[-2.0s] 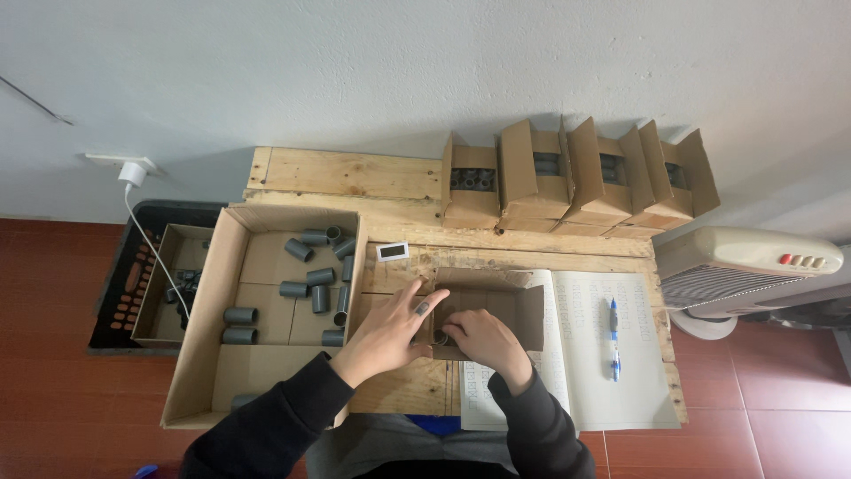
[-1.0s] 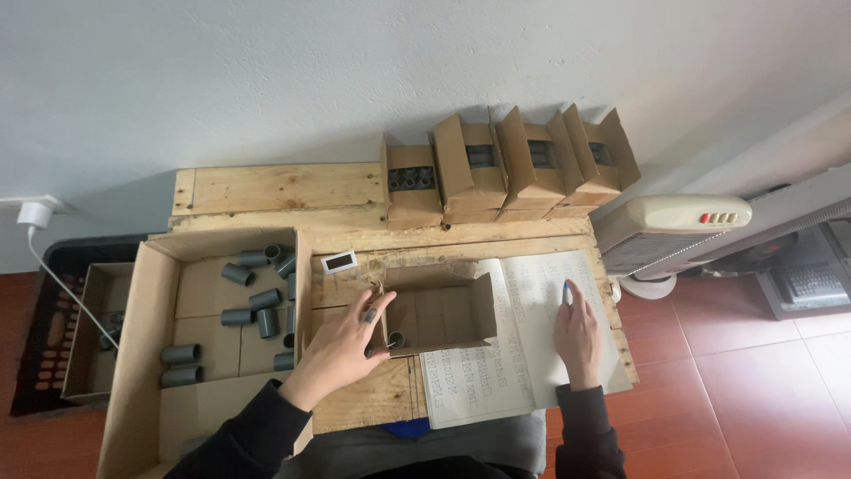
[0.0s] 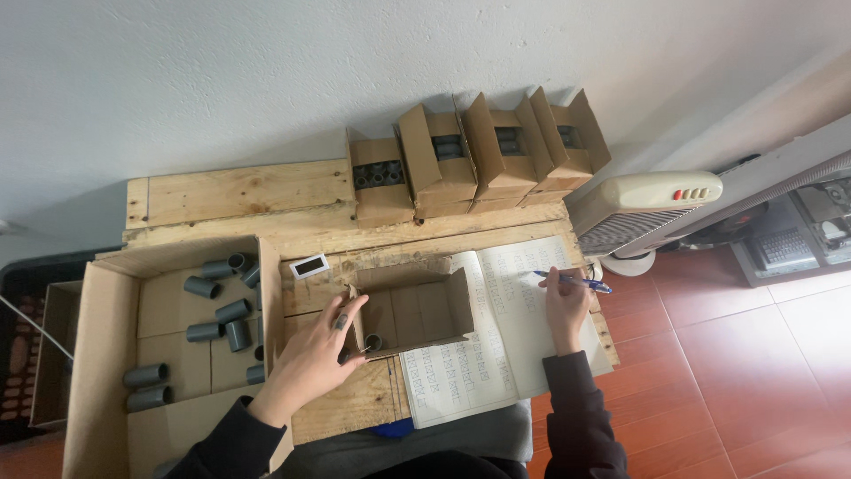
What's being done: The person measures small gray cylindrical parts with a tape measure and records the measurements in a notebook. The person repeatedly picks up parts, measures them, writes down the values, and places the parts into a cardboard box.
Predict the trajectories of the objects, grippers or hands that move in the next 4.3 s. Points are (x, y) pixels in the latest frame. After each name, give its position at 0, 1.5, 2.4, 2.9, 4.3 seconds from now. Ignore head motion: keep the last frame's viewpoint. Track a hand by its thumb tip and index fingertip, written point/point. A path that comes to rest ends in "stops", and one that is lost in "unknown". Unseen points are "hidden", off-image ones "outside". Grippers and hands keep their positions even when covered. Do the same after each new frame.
blue and white pen: (574, 281) (542, 308) stops
gray cylindrical pipe fitting: (238, 262) (238, 262) (237, 263) (378, 319) (397, 281)
left hand: (365, 362)/(364, 294) (349, 362)/(333, 291) (223, 272)/(230, 271) (344, 338)/(351, 315) (358, 376)/(360, 317)
right hand: (554, 269)/(556, 277) (547, 295)/(534, 284) (447, 314)/(433, 310) (369, 335)/(372, 309) (393, 296)/(398, 268)

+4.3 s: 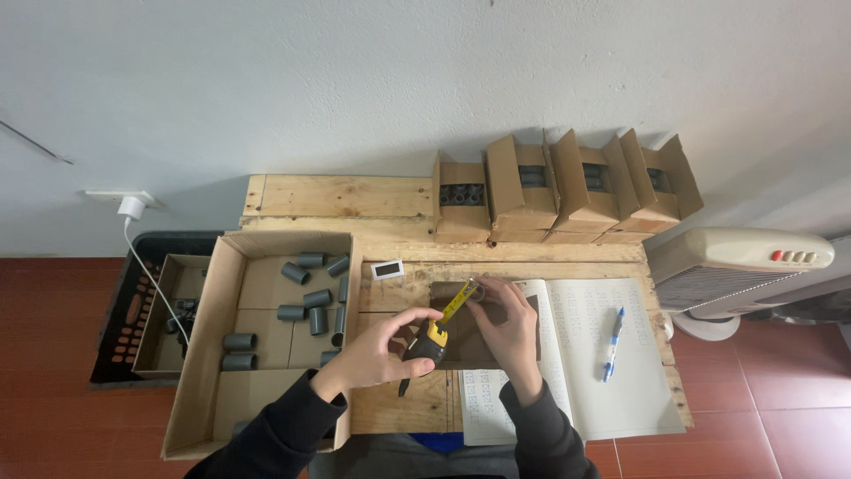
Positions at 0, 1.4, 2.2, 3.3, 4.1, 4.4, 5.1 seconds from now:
right hand: (469, 304)/(478, 278) (469, 304)/(475, 280) (468, 304)/(474, 281) (475, 303)/(473, 280) (476, 304)/(473, 281) (476, 304)/(473, 281) (492, 298)/(480, 277)

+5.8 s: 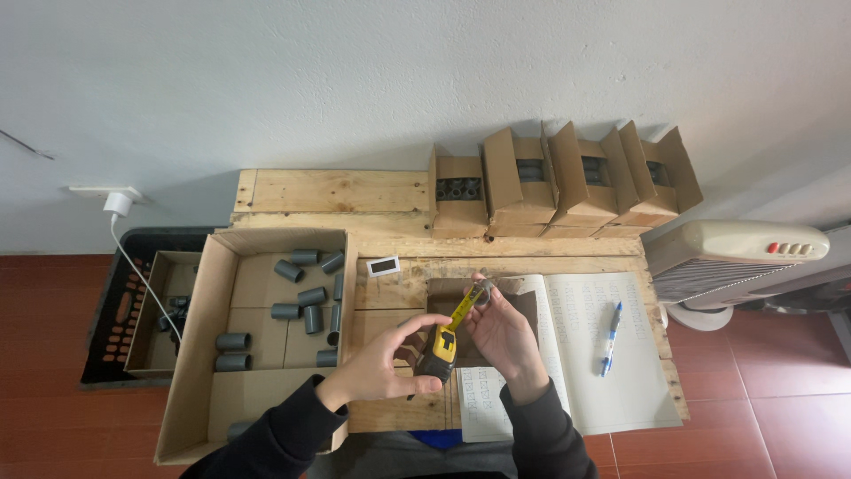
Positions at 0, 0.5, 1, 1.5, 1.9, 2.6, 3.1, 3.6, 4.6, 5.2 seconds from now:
right hand: (493, 291)/(474, 277) (493, 293)/(475, 276) (492, 292)/(474, 278) (491, 294)/(481, 273) (478, 300)/(488, 281) stops

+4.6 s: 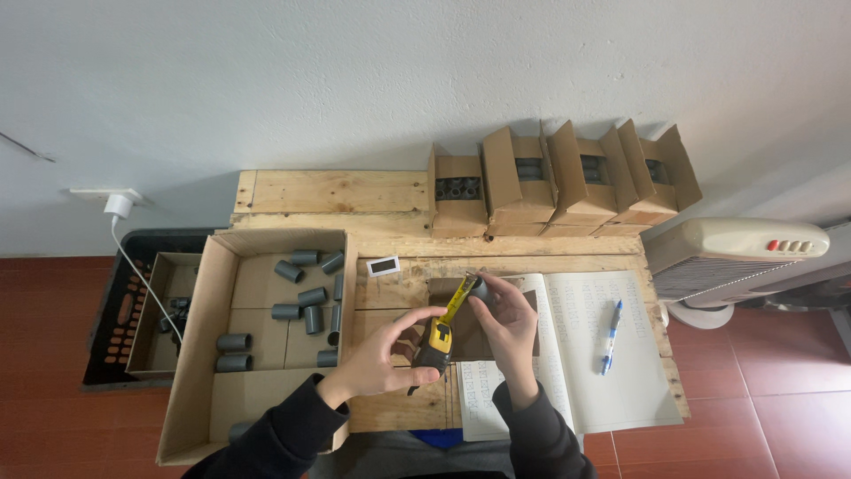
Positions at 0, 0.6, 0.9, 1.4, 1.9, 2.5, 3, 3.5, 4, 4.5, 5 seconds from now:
blue and white pen: (612, 337) (612, 337) (612, 337) (612, 337) (612, 337) (612, 337) (612, 337) (612, 337) (612, 337) (622, 317) (672, 323)
black and yellow tape measure: (433, 346) (433, 345) (434, 346) (434, 346) (433, 346) (401, 313) (397, 347) hidden hidden hidden hidden
gray cylindrical pipe fitting: (477, 286) (483, 288) (482, 291) (482, 291) (481, 291) (492, 286) (467, 294) (438, 333) stops
left hand: (440, 377)/(448, 314) (441, 376)/(449, 313) (440, 376)/(448, 315) (441, 376)/(448, 315) (440, 377)/(448, 314) (421, 335)/(407, 280) (405, 368)/(392, 336) (425, 368)/(438, 305) stops
right hand: (472, 300)/(482, 275) (475, 298)/(484, 272) (473, 300)/(485, 278) (473, 300)/(484, 279) (473, 300)/(484, 280) (488, 294)/(486, 268) (471, 304)/(480, 282) (442, 336)/(434, 326) (523, 310)/(511, 294) (619, 325)/(613, 309) (651, 310)/(642, 306)

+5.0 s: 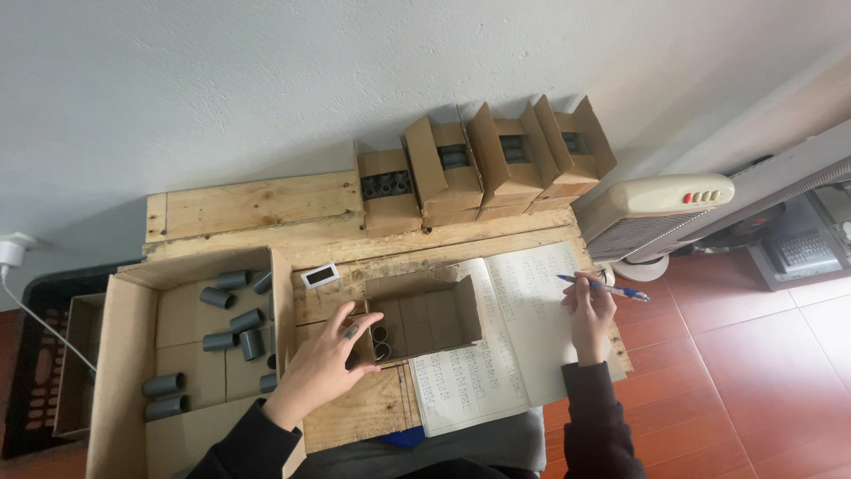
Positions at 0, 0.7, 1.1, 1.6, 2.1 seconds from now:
blue and white pen: (602, 287) (590, 290) (570, 296) (554, 298) (545, 307)
left hand: (377, 370)/(379, 314) (378, 370)/(380, 313) (378, 369)/(380, 313) (377, 369)/(378, 314) (273, 340)/(282, 320)
right hand: (583, 278)/(576, 275) (568, 283)/(563, 292) (564, 282)/(561, 273) (573, 302)/(549, 282) (558, 291)/(537, 279)

